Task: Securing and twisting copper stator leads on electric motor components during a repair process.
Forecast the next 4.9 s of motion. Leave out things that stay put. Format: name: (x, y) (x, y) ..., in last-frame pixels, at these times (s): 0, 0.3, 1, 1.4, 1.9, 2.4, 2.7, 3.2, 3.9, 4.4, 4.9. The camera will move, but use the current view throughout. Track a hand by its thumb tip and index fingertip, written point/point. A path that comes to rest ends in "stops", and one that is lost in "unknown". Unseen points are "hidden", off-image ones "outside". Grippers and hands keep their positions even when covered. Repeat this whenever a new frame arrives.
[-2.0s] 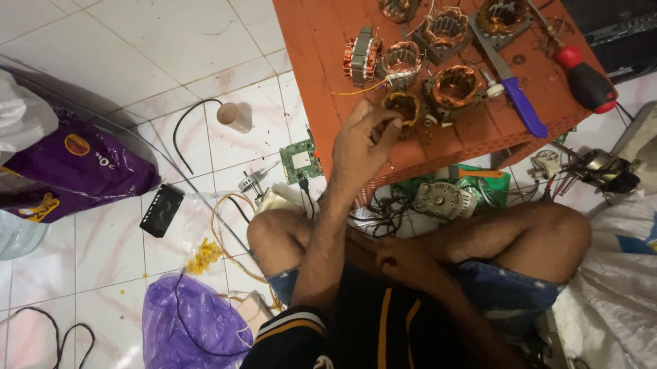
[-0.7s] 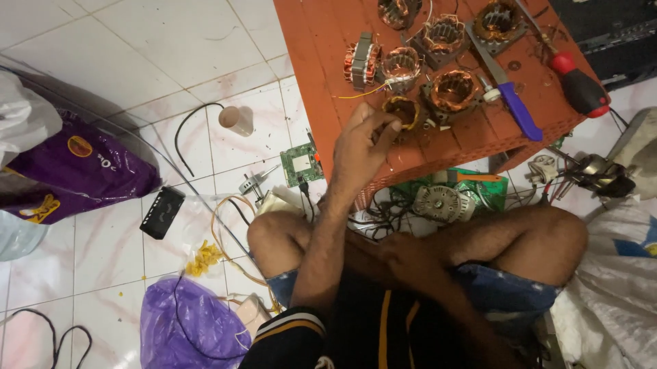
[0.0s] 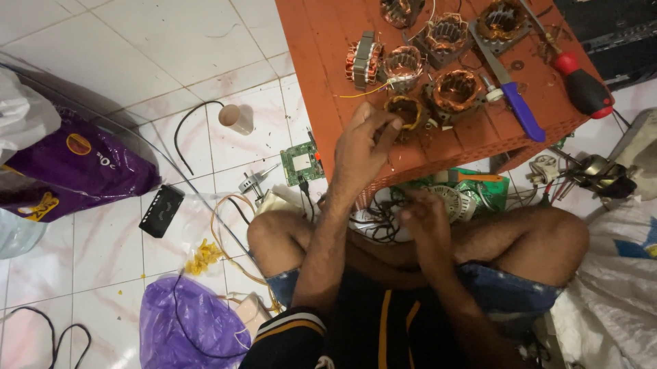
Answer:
thin copper lead wire: (399, 159) (398, 164) (422, 123) (393, 166) (395, 162) (395, 166) hidden hidden hidden hidden hidden
left hand: (396, 120)/(398, 122) (396, 120)/(397, 121) (399, 121)/(400, 125) (399, 121)/(399, 125) (404, 121)/(404, 121) (406, 128)/(401, 120) (405, 127)/(402, 120) (402, 134)/(401, 122) stops
right hand: (404, 211)/(413, 193) (400, 201)/(391, 186) (439, 136)/(426, 137) (399, 205)/(388, 199) (403, 197)/(390, 196) (406, 200)/(396, 199) (418, 232)/(414, 227) (534, 214)/(535, 208) (623, 260)/outside (637, 236)/(648, 224) (554, 219)/(556, 209)

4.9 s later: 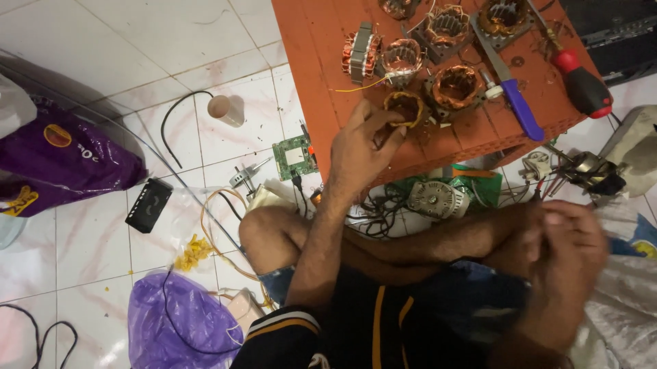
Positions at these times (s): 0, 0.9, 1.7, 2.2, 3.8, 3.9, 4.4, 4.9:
right hand: (549, 216)/(552, 206) (482, 335)/(461, 327) (513, 288)/(504, 279) (550, 262)/(566, 228) (634, 346)/(628, 359) (590, 332)/(580, 323) (464, 192)/(452, 174) (531, 206)/(537, 190)

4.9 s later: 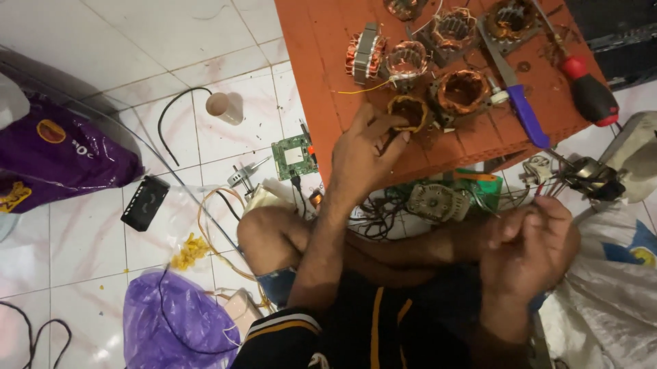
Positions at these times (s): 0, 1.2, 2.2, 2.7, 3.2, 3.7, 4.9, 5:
right hand: (537, 215)/(544, 199) (438, 225)/(431, 234) (437, 163)/(433, 157) (442, 150)/(435, 148) (427, 155)/(413, 169) (420, 159)/(417, 157) (442, 214)/(425, 188) (438, 211)/(431, 191)

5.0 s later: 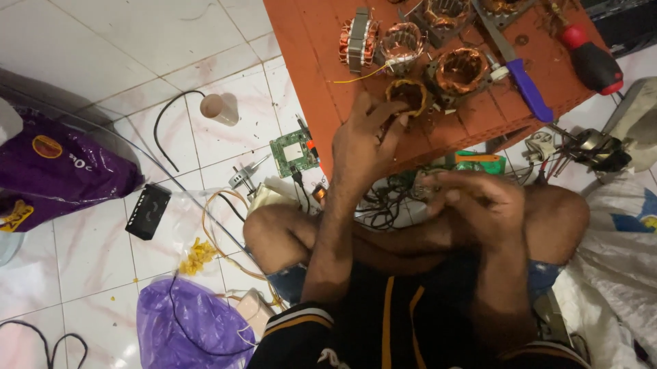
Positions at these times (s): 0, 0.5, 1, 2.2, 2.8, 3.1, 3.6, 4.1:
thin copper lead wire: hidden hidden hidden (431, 147) (432, 137) (427, 131) (428, 133) (416, 149)
left hand: (404, 114)/(403, 109) (409, 130)/(404, 111) (411, 132)/(403, 107) (419, 129)/(403, 108) (418, 128)/(409, 101) (420, 128)/(419, 110) (428, 131)/(429, 124) (419, 122)/(416, 129)
right hand: (451, 194)/(442, 175) (493, 161)/(503, 153) (455, 141)/(466, 138) (455, 147)/(456, 150) (449, 135)/(450, 143) (436, 133)/(434, 140) (431, 138)/(429, 147) (420, 163)/(423, 171)

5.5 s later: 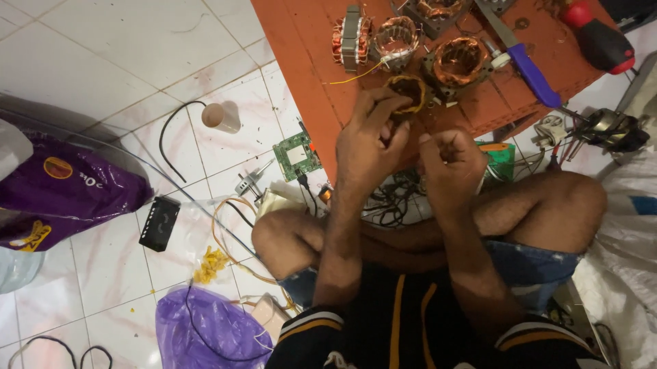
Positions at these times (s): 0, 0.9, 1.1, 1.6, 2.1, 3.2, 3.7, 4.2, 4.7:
thin copper lead wire: (416, 128) (412, 123) (409, 119) (405, 115) (404, 115) (401, 123) (401, 110) (401, 139) (388, 163)
left hand: (405, 123)/(406, 101) (405, 123)/(409, 100) (404, 122)/(406, 99) (400, 114)/(394, 97) (401, 104)/(398, 101) (403, 105)/(409, 97) (399, 110)/(408, 101) stops
right hand: (427, 136)/(427, 147) (421, 130)/(418, 137) (420, 123)/(415, 134) (410, 122)/(413, 131) (407, 122)/(415, 136) (403, 134)/(413, 142) (406, 108)/(409, 102) (403, 166)/(405, 165) (369, 252)/(362, 246)

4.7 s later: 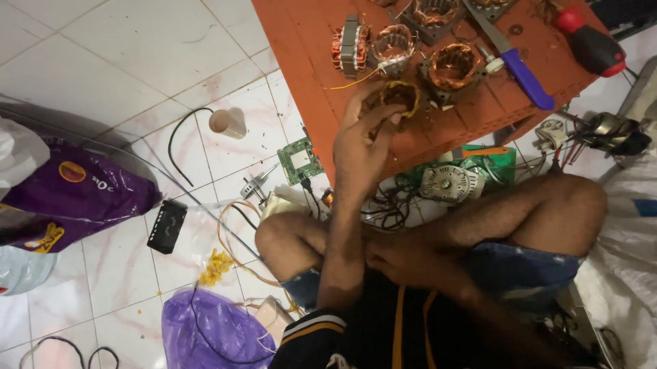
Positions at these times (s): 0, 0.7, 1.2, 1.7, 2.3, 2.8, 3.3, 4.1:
small stator with yellowish-brown winding: (397, 100) (402, 100) (398, 104) (402, 104) (405, 99) (412, 102) (416, 104) (406, 118)
thin copper lead wire: (390, 169) (397, 150) (402, 147) (404, 139) (398, 151) (416, 168) hidden hidden
left hand: (397, 114)/(405, 106) (395, 112)/(405, 105) (392, 113)/(402, 106) (398, 115)/(406, 111) (405, 114)/(411, 109) (401, 116)/(414, 104) (409, 122)/(415, 108) (399, 120)/(395, 111)
right hand: (372, 257)/(364, 251) (407, 179)/(390, 175) (422, 169)/(411, 166) (412, 151)/(401, 150) (404, 178)/(394, 174) (427, 254)/(419, 245) (477, 287)/(469, 259) (465, 306)/(458, 292)

